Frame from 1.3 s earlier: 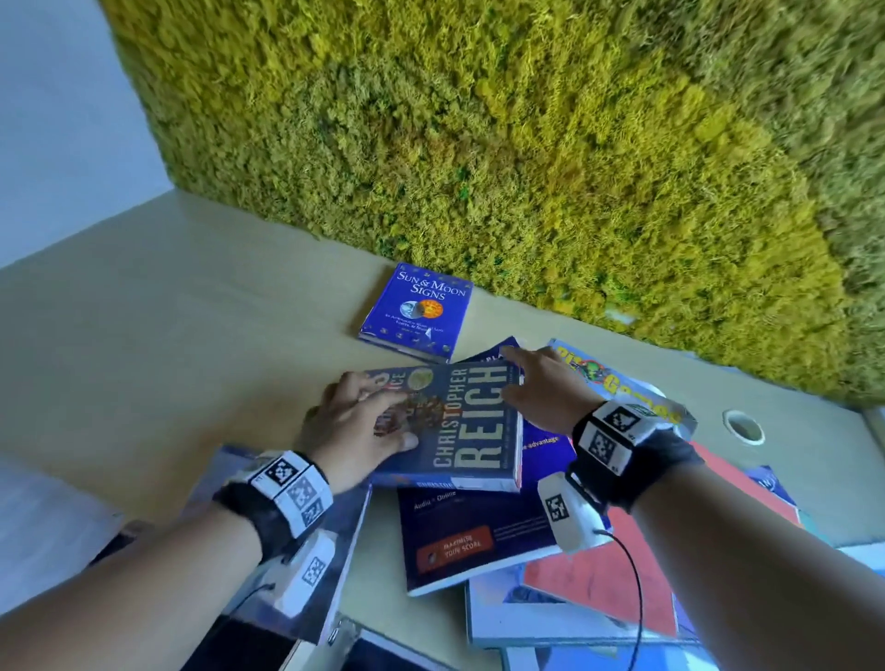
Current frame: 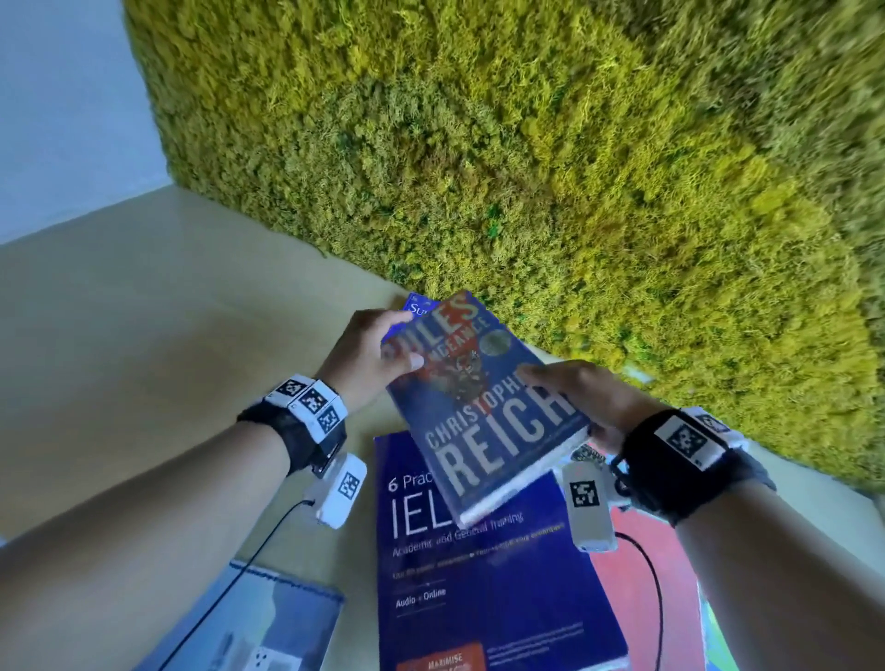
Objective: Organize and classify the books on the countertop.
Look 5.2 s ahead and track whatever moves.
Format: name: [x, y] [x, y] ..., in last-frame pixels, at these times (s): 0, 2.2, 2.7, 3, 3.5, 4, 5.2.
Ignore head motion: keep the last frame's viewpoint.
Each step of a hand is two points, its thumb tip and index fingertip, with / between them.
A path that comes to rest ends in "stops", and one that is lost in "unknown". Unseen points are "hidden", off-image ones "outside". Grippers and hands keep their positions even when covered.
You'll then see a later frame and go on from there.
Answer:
Christopher Reich hardcover book: [478, 401] [414, 321] stops
IELTS 6 Practice Tests book: [487, 567] [669, 431] [842, 559] [838, 534] stops
rainbow LGBTQ+ History book: hidden [682, 670] [682, 670] [682, 670] [682, 670] outside outside
left hand: [420, 359]/[408, 319] [655, 402]/[655, 360] outside/[835, 533] [831, 586]/[838, 519] [814, 618]/[797, 555] outside/[779, 631] [819, 600]/[764, 513]
right hand: [518, 373]/[514, 395] [798, 547]/[773, 526] outside outside outside outside outside

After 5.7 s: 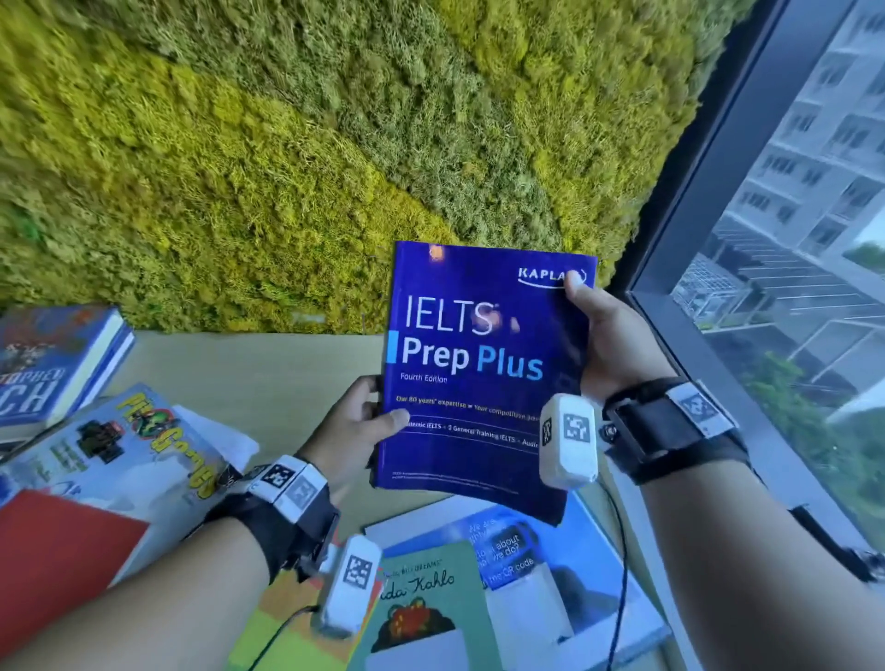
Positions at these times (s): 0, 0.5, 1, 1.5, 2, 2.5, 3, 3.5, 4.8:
IELTS Prep Plus book: [484, 376] [474, 385] [484, 381] [482, 379] [498, 363] stops
green Frida Kahlo book with STORA label: [426, 636] [426, 636] [426, 636] [426, 636] [426, 636] outside [396, 493] [345, 389] [335, 415]
red spiral notebook: [55, 560] [55, 560] [55, 560] [55, 560] [55, 560] [55, 560] [55, 560] [55, 560] [58, 625]
left hand: [404, 413]/[403, 393] [441, 398]/[435, 381] [443, 439]/[454, 390] [462, 453]/[445, 401] [383, 637]/[391, 583] outside [305, 589]/[316, 569] [267, 426]/[246, 403] [44, 518]/[66, 463]
right hand: [558, 274]/[539, 293] [501, 399]/[514, 361] [488, 449]/[494, 394] [486, 464]/[491, 402] [457, 655]/[508, 597] outside [467, 547]/[458, 495] [382, 398]/[386, 401] [218, 545]/[228, 545]

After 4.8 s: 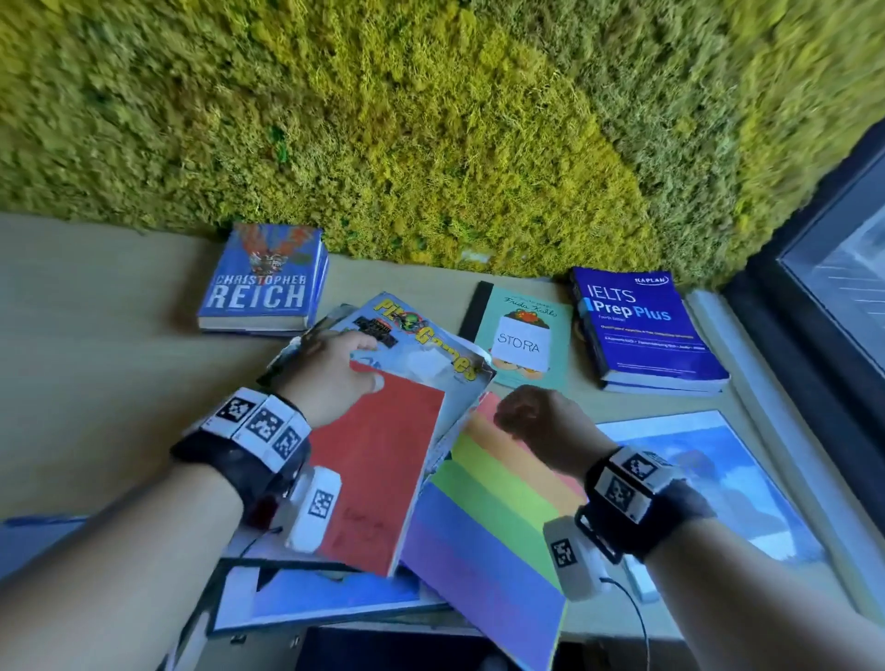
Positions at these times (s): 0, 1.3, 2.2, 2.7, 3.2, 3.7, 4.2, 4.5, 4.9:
red spiral notebook: [366, 463] [138, 402] [141, 392] [141, 392] [141, 392] [141, 392] [141, 392] [141, 392] hidden
blue notebook with mountain cover: [35, 542] [35, 542] outside outside [90, 429] [116, 432] [108, 434] stops
Pit Games magazine: [401, 362] [401, 362] [401, 362] [401, 362] [401, 362] [401, 362] [401, 362] [363, 409] [359, 394]
left hand: [382, 379]/[377, 343] [56, 447]/[69, 402] outside outside outside/[20, 430] [101, 498]/[83, 442] [132, 455]/[124, 403] [264, 423]/[235, 374] [279, 351]/[267, 318]
right hand: [496, 418]/[498, 420] [154, 413]/[165, 378] [139, 496]/[141, 488] [42, 438]/[81, 491] [141, 410]/[142, 409] [96, 455]/[113, 460] [74, 459]/[121, 444] [404, 432]/[411, 446] [500, 393]/[500, 404]

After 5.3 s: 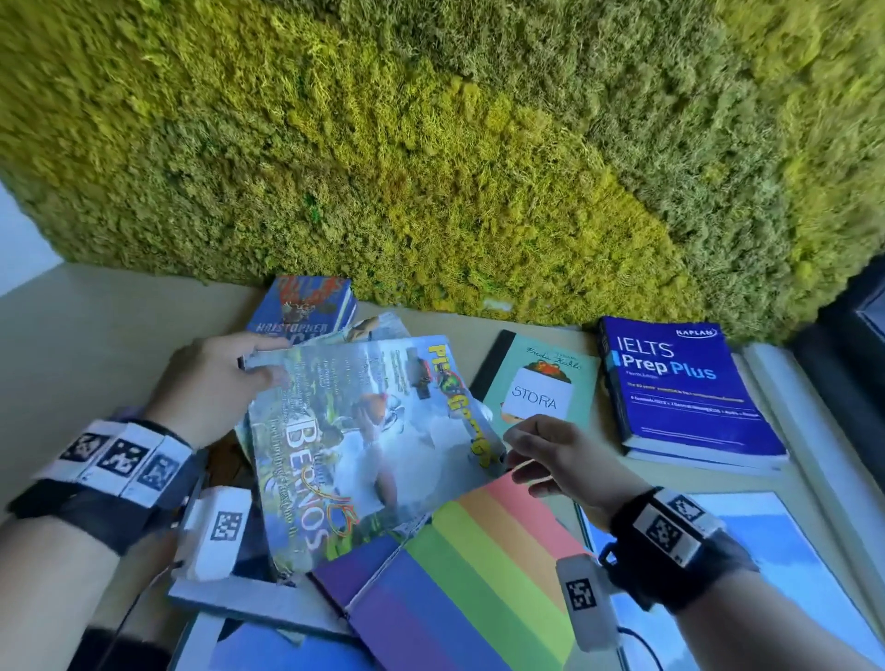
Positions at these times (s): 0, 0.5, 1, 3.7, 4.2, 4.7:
green Frida Kahlo book with STORA label: [536, 392] [536, 392] [536, 392] [605, 328] [545, 387] [528, 387]
Pit Games magazine: [371, 445] [368, 469] [357, 408] hidden [492, 336] [486, 342]
left hand: [287, 366]/[295, 342] [342, 431]/[326, 385] [334, 376]/[328, 367] unknown
right hand: [510, 436]/[510, 449] [483, 462]/[486, 467] [516, 410]/[510, 426] [666, 353]/[660, 356] [554, 454]/[552, 423] [537, 425]/[540, 412]

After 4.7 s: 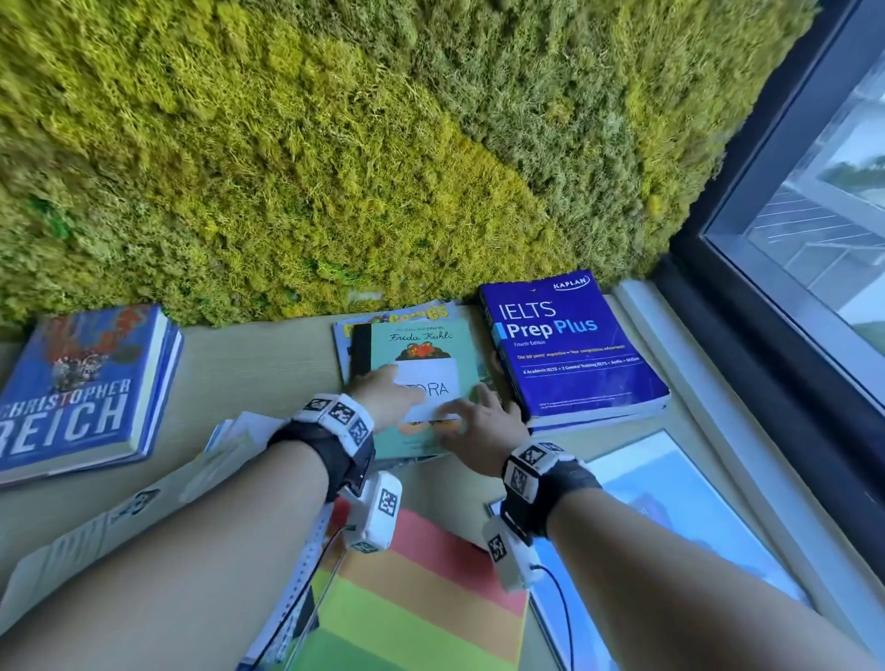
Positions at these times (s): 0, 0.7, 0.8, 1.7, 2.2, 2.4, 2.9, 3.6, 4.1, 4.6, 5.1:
white notebook with cartoon animals: [118, 533] [118, 533] [118, 533] [199, 558] [108, 594] [26, 557] outside outside stops
light blue spiral notebook: [252, 432] [252, 432] [252, 432] [252, 432] [252, 432] [252, 432] [252, 432] [214, 553] [293, 544] [287, 543] [248, 556]
left hand: [422, 389]/[394, 368] [407, 461]/[405, 381] [409, 458]/[403, 380] [144, 566]/[142, 497] [2, 599]/[23, 586] outside outside [96, 590]/[102, 569] [198, 582]/[200, 592] [136, 523]/[183, 507] [150, 516]/[196, 476]
right hand: [434, 435]/[436, 413] [446, 457]/[465, 401] [444, 457]/[463, 401] [285, 533]/[296, 508] [237, 561]/[252, 492] [72, 575]/[83, 552] outside [217, 530]/[225, 524] [345, 509]/[329, 491] [340, 509]/[325, 482] [155, 580]/[156, 523]

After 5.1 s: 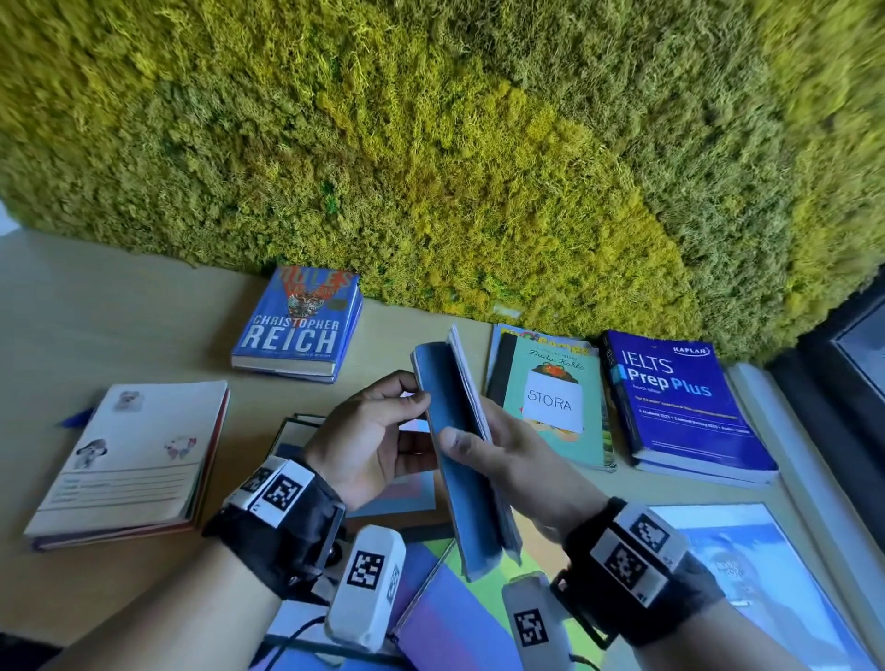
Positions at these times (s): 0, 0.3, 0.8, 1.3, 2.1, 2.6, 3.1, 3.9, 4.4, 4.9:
light blue spiral notebook: [463, 450] [462, 426] [470, 377] [219, 443] [142, 455] [129, 463] stops
rainbow LGBTQ+ History book: [442, 588] [442, 588] [442, 588] [442, 588] [442, 588] [440, 542] [442, 543] [446, 541] [537, 548] [577, 594]
left hand: [430, 395]/[446, 384] [385, 365]/[399, 362] [377, 371]/[395, 368] [157, 431]/[167, 423] [129, 481]/[108, 432] [299, 430]/[323, 424] [357, 476]/[325, 429] [356, 438]/[318, 448] [477, 500]/[499, 452] [506, 522]/[507, 505]
right hand: [445, 429]/[433, 401] [516, 391]/[498, 389] [493, 349]/[483, 359] [246, 457]/[254, 412] [94, 533]/[155, 490] [450, 417]/[449, 408] [512, 479]/[521, 488] [498, 447]/[506, 456] [532, 397]/[520, 405] [553, 410]/[538, 416]

